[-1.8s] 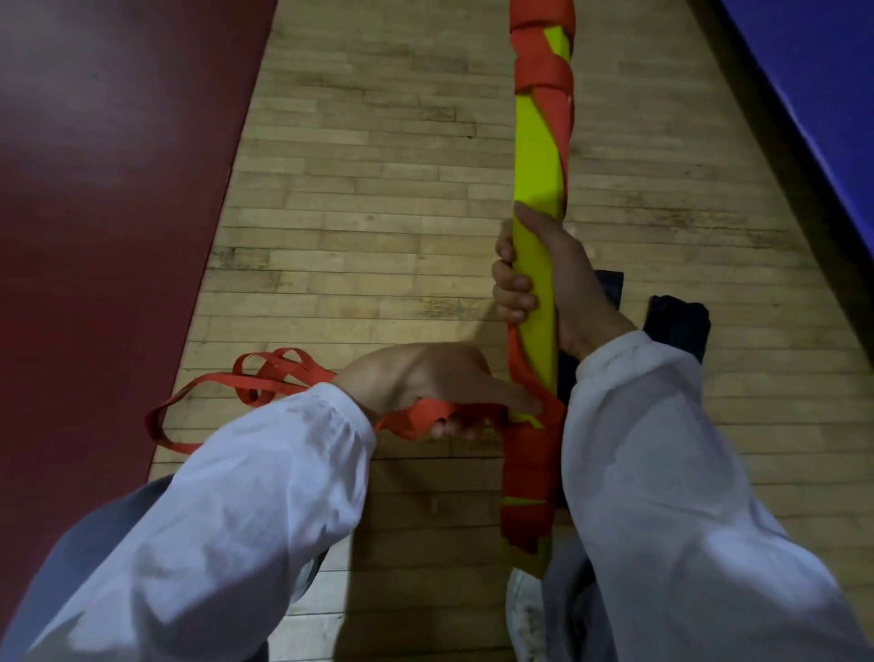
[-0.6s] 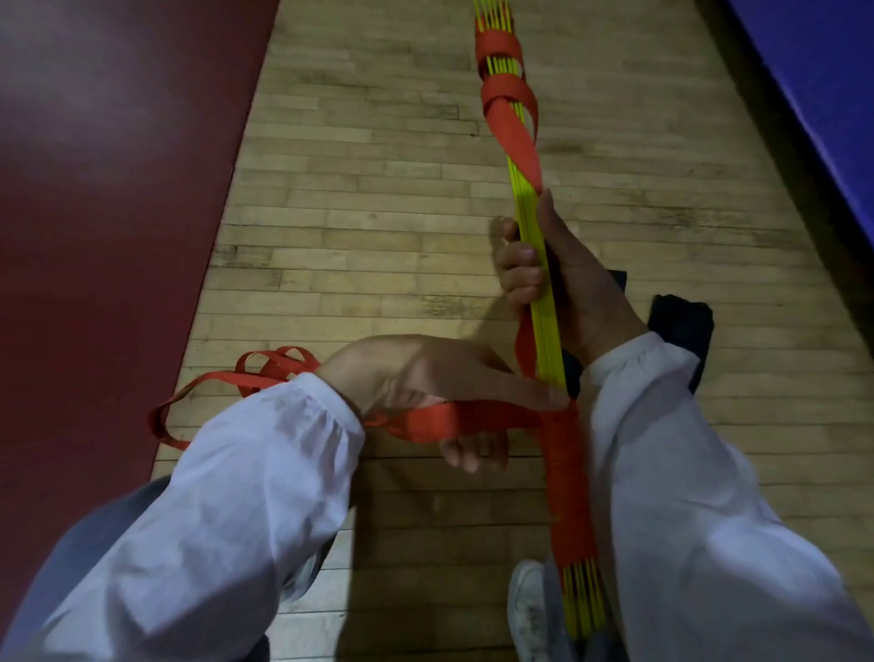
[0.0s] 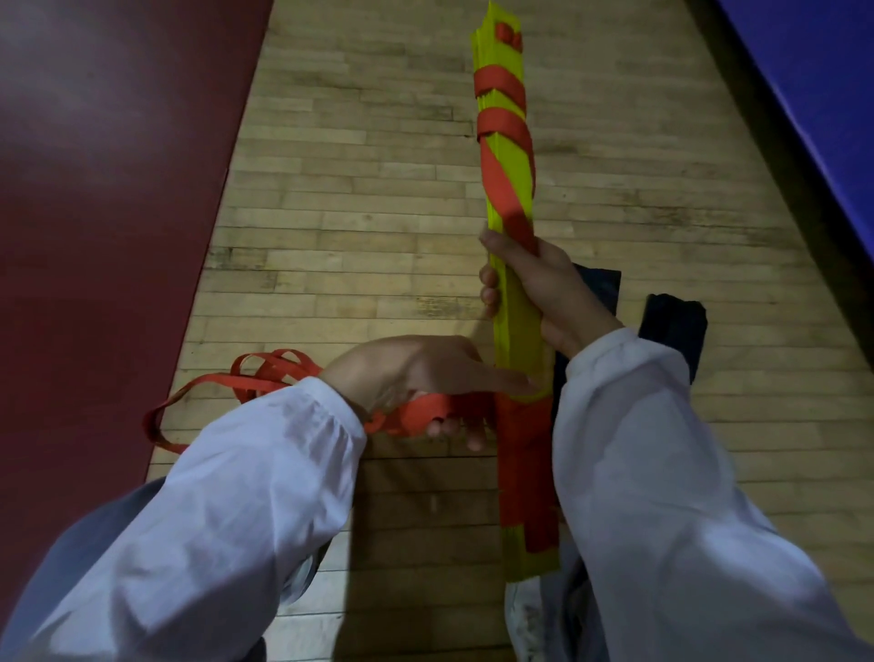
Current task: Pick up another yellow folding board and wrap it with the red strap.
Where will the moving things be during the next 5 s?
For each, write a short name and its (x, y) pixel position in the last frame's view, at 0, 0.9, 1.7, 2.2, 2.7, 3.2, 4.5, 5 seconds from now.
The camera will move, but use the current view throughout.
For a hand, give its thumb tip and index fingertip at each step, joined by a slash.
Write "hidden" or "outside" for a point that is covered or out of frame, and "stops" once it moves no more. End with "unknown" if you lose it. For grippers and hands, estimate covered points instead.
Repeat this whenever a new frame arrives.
bundle of yellow folding boards: (516, 293) (523, 320) (505, 278) (474, 302) hidden hidden hidden outside
long red strap: (421, 412) (427, 412) (342, 457) (266, 497) hidden hidden hidden outside
right hand: (477, 232)/(483, 245) (516, 209)/(491, 256) (518, 205)/(479, 271) (483, 455)/(463, 430) outside unknown

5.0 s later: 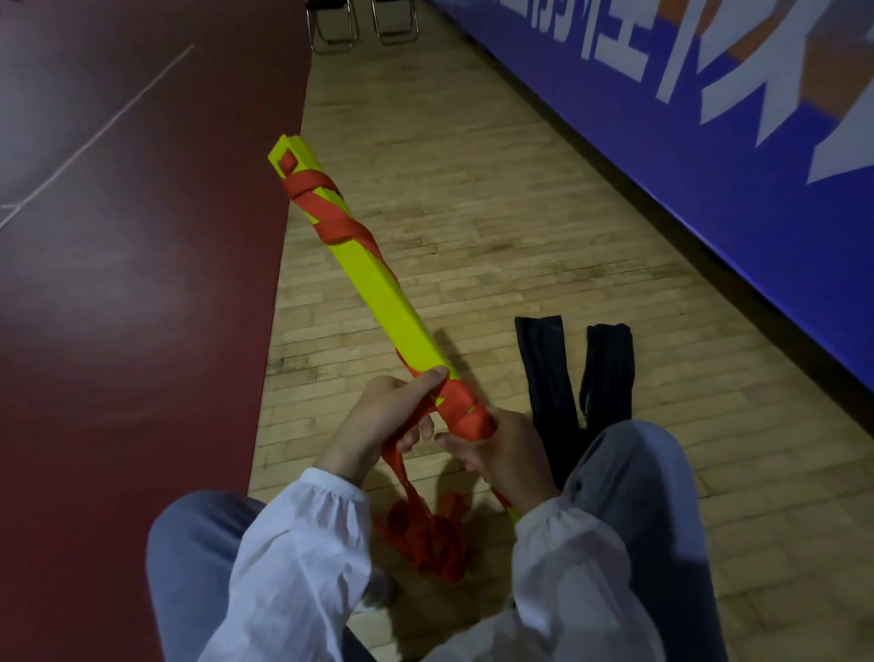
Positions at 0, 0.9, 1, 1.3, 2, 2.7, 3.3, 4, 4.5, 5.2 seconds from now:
bundle of yellow folding boards: (403, 328) (399, 331) (401, 329) (404, 320) (370, 345) (385, 337) (379, 333) (394, 341) (399, 329) (372, 340)
long red strap: (400, 471) (394, 461) (383, 462) (383, 463) (378, 474) (389, 469) (398, 468) (396, 473) (394, 466) (400, 472)
left hand: (449, 366)/(437, 420) (435, 362)/(450, 418) (431, 362)/(448, 417) (435, 366)/(443, 413) (425, 378)/(412, 427) (455, 400)/(451, 439) (452, 365)/(453, 431) (457, 383)/(453, 439) (448, 362)/(457, 435) (447, 375)/(450, 422)
right hand: (433, 437)/(454, 436) (443, 432)/(455, 456) (446, 426)/(458, 452) (451, 417)/(468, 445) (419, 430)/(443, 427) (445, 472)/(457, 445) (437, 441)/(462, 427) (462, 411)/(452, 456) (470, 407)/(462, 444) (449, 433)/(463, 421)

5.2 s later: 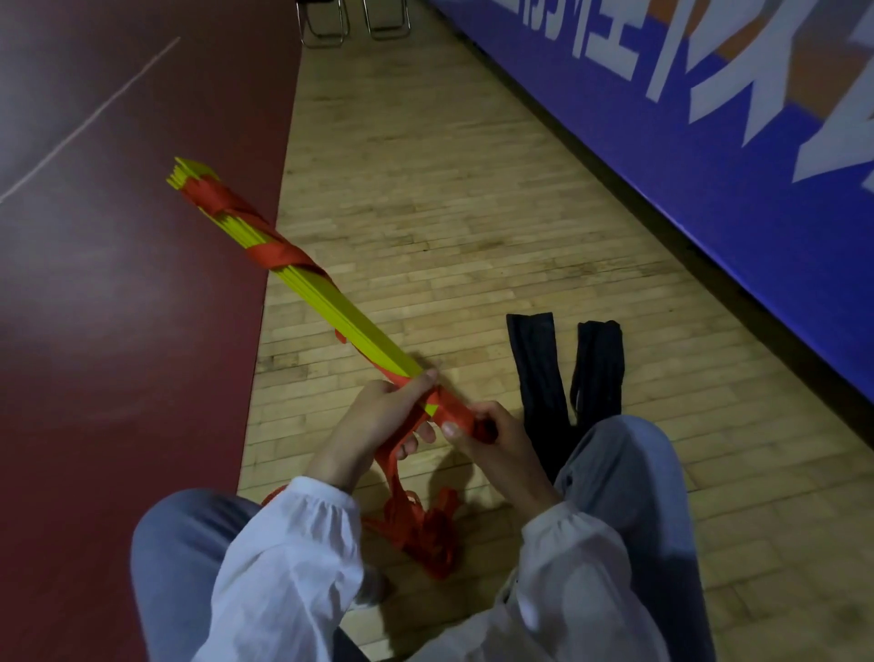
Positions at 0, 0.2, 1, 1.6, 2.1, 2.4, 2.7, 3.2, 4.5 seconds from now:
bundle of yellow folding boards: (362, 334) (354, 337) (394, 342) (377, 342) (367, 346) (357, 348) (373, 347) (388, 336) (390, 349)
long red strap: (391, 467) (389, 469) (389, 467) (396, 466) (390, 470) (391, 472) (389, 474) (372, 470) (400, 478)
left hand: (438, 370)/(441, 417) (426, 387)/(430, 427) (441, 382)/(446, 429) (436, 365)/(446, 419) (435, 370)/(438, 418) (426, 379)/(432, 419) (433, 389)/(439, 434) (426, 380)/(438, 441) (441, 391)/(418, 440)
right hand: (440, 427)/(454, 416) (440, 422)/(451, 417) (467, 413)/(470, 412) (452, 415)/(469, 404) (447, 424)/(465, 410) (450, 414)/(452, 415) (451, 427)/(448, 449) (463, 417)/(462, 428) (443, 441)/(466, 420)

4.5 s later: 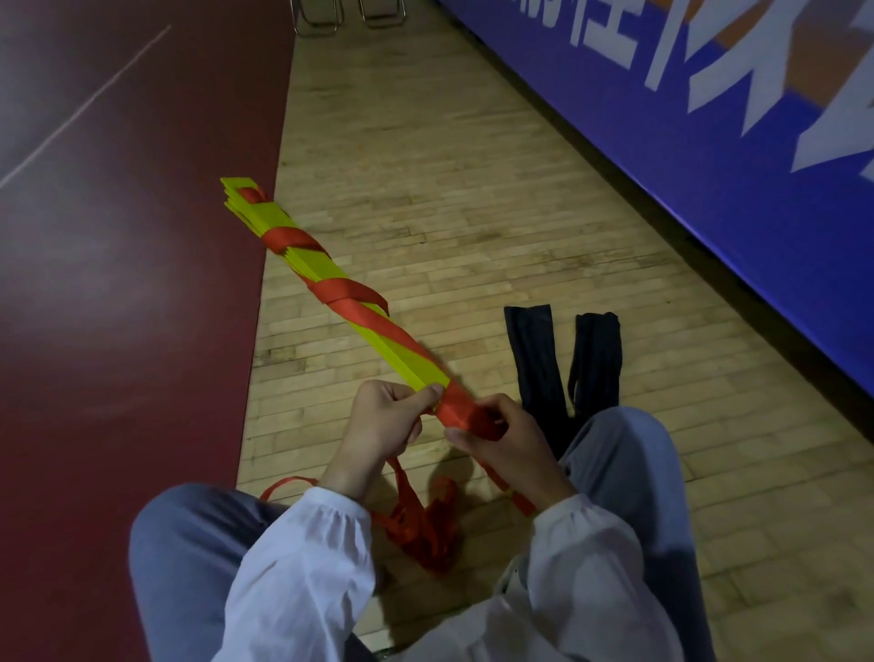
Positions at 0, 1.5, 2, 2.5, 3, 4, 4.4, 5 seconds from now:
bundle of yellow folding boards: (386, 341) (374, 338) (382, 337) (396, 325) (389, 348) (382, 354) (364, 350) (358, 361)
long red strap: (397, 471) (388, 473) (393, 477) (373, 467) (396, 469) (382, 475) (385, 469) (390, 474)
left hand: (438, 383)/(416, 433) (445, 371)/(436, 427) (444, 378)/(435, 439) (429, 382)/(437, 431) (445, 384)/(439, 432) (440, 411)/(438, 444) (435, 373)/(442, 428) (435, 381)/(437, 426)
right hand: (440, 433)/(464, 413) (433, 434)/(472, 430) (459, 404)/(440, 439) (466, 405)/(461, 437) (449, 420)/(462, 417) (446, 428)/(452, 432) (443, 425)/(459, 421) (431, 435)/(461, 429)

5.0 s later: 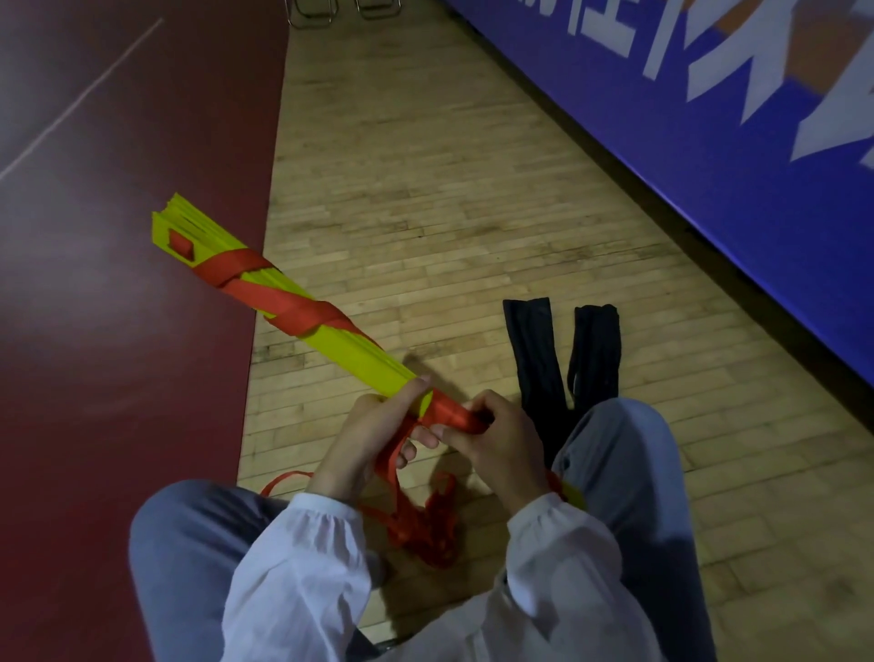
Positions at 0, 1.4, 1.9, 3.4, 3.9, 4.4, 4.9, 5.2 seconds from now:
bundle of yellow folding boards: (355, 355) (383, 355) (385, 361) (390, 368) stops
left hand: (433, 374)/(436, 418) (435, 367)/(438, 417) (437, 399)/(429, 455) (435, 377)/(430, 420) (437, 386)/(441, 428) (429, 377)/(444, 431) (432, 386)/(440, 422) (431, 400)/(437, 449)
right hand: (429, 428)/(460, 422) (450, 416)/(459, 408) (462, 412)/(459, 419) (444, 430)/(470, 418) (457, 409)/(455, 435) (456, 414)/(469, 400) (445, 420)/(469, 399) (455, 405)/(460, 408)

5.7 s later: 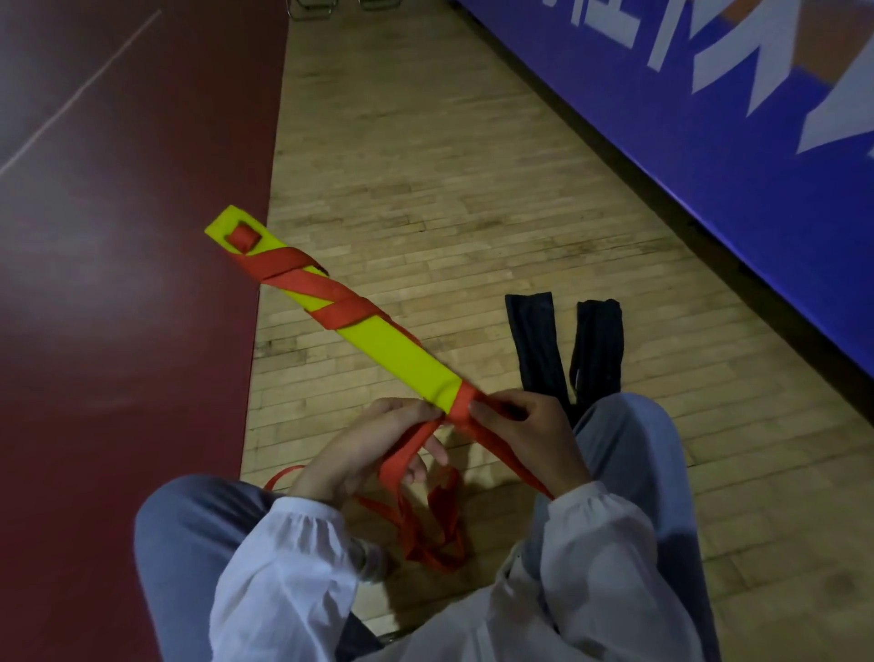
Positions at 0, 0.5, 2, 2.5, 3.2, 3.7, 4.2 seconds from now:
bundle of yellow folding boards: (410, 362) (414, 366) (409, 372) (407, 387) (409, 365) (411, 371) (398, 382)
left hand: (440, 409)/(449, 426) (432, 360)/(450, 416) (437, 382)/(446, 425) (436, 394)/(430, 451) (437, 382)/(447, 430) (437, 356)/(444, 418) (424, 381)/(428, 432)
right hand: (468, 402)/(471, 405) (460, 402)/(477, 389) (462, 421)/(473, 405) (453, 430)/(465, 414) (463, 410)/(472, 410) (456, 409)/(474, 403) (452, 399)/(460, 420)

